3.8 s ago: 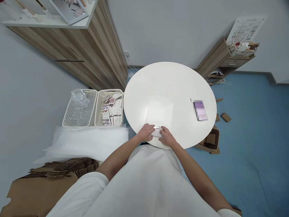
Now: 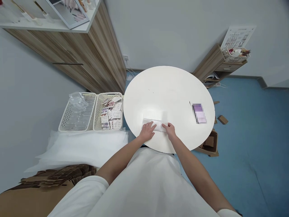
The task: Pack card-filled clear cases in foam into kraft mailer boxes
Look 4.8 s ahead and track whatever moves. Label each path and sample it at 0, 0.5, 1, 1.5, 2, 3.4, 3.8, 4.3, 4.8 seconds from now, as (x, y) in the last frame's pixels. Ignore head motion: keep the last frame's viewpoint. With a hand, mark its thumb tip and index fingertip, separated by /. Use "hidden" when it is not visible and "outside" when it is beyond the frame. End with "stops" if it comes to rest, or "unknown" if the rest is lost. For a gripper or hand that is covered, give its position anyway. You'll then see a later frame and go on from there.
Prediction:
white foam sheet: (155, 122) (161, 124) (159, 123) (159, 124) (156, 126) (159, 127) (159, 126) (159, 132) (160, 132)
left hand: (154, 133)/(156, 125) (160, 139)/(165, 131) (160, 140)/(166, 131) (155, 135)/(152, 125) (151, 130)/(144, 126) (156, 135)/(157, 130) (157, 137)/(160, 130) (159, 140)/(160, 133) (157, 134)/(156, 133)
right hand: (163, 125)/(164, 125) (170, 127)/(171, 128) (166, 129)/(165, 127) (165, 133)/(166, 125) (163, 136)/(162, 127) (161, 132)/(161, 129) (160, 138)/(160, 128) (161, 142)/(159, 132) (162, 134)/(162, 135)

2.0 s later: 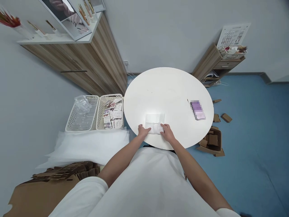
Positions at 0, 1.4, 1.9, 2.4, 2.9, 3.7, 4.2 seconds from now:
white foam sheet: (155, 124) (158, 125) (158, 123) (157, 129) (159, 129) stops
left hand: (150, 128)/(143, 124) (155, 132)/(156, 127) (156, 134)/(159, 128) (158, 137)/(158, 130) (156, 132)/(155, 131) (155, 129)/(155, 124) unknown
right hand: (162, 133)/(161, 125) (160, 129)/(160, 126) (159, 136)/(159, 126) (160, 139)/(158, 130) (161, 131)/(161, 132) (162, 132)/(165, 124) (163, 132)/(167, 125)

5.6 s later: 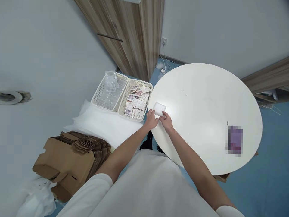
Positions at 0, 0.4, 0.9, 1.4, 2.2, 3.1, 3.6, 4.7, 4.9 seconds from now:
white foam sheet: (159, 109) (156, 104) stops
kraft mailer box: (62, 164) (62, 164) (62, 164) (62, 164) (52, 184) (48, 180) (31, 191) (185, 140) (199, 137)
left hand: (156, 120)/(155, 112) (156, 118)/(154, 107) (155, 124)/(153, 113) (151, 148)/(149, 140) (81, 184)/(75, 180) (72, 188)/(79, 182) (58, 202)/(66, 193) (165, 150)/(163, 141) (172, 143)/(171, 136)
right hand: (160, 118)/(163, 112) (157, 113)/(160, 107) (163, 121)/(166, 113) (165, 138)/(164, 131) (89, 164)/(76, 161) (67, 160)/(73, 151) (66, 185)/(71, 160) (213, 157)/(213, 145) (223, 152)/(216, 146)

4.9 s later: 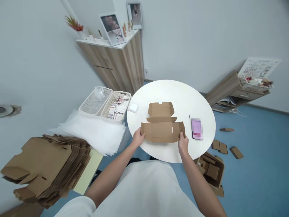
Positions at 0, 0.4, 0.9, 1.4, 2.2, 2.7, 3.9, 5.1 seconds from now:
left hand: (144, 134)/(145, 130) (148, 132)/(148, 129) (157, 145)/(159, 137) (154, 136)/(160, 133) (155, 140)/(162, 125) (144, 133)/(142, 125) (147, 130)/(147, 129) (153, 141)/(154, 123)
right hand: (181, 133)/(179, 132) (182, 141)/(181, 138) (177, 126)/(180, 121) (176, 123)/(174, 119) (165, 142)/(166, 126) (164, 143)/(165, 127) (161, 146)/(162, 128) (169, 139)/(171, 133)

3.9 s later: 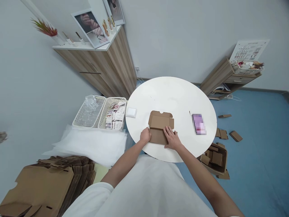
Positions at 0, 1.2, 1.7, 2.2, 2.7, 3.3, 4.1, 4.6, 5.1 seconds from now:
white foam sheet: (131, 113) (131, 113) (131, 113) (131, 113) (131, 113) (131, 113) (131, 113) (134, 112) (140, 122)
kraft mailer box: (160, 127) (163, 126) (164, 128) (166, 127) (165, 126) (173, 121) stops
left hand: (149, 134)/(149, 132) (157, 145)/(156, 126) (160, 147)/(157, 127) (160, 144)/(156, 128) (156, 141)/(153, 134) (167, 137)/(162, 130) (134, 120)/(129, 116) (134, 117)/(133, 113) (136, 123)/(135, 122)
right hand: (165, 147)/(164, 129) (173, 139)/(174, 133) (174, 138)/(174, 136) (174, 137)/(175, 135) (172, 141)/(175, 138) (180, 136)/(181, 132) (144, 125)/(144, 123) (137, 116)/(139, 114) (143, 122)/(145, 122)

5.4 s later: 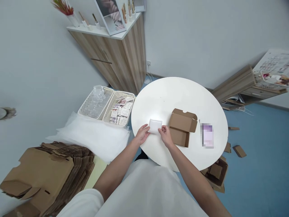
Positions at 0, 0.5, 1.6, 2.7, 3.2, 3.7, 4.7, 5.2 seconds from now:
white foam sheet: (155, 127) (179, 137) (180, 139) (180, 139) hidden hidden hidden hidden
kraft mailer box: (182, 127) (182, 127) (182, 127) (180, 133) (180, 136) (176, 138) (179, 137) (179, 135)
left hand: (150, 127)/(149, 125) (175, 138)/(174, 135) (167, 120)/(166, 122) (165, 123)/(170, 125) (172, 130)/(171, 131) (169, 139)/(164, 133) (171, 137)/(169, 133) (169, 133)/(169, 128)
right hand: (160, 129)/(162, 128) (183, 141)/(185, 139) (201, 127)/(193, 127) (202, 131)/(191, 129) (198, 135)/(190, 134) (187, 143)/(188, 138) (194, 137)/(190, 141) (193, 132)/(195, 140)

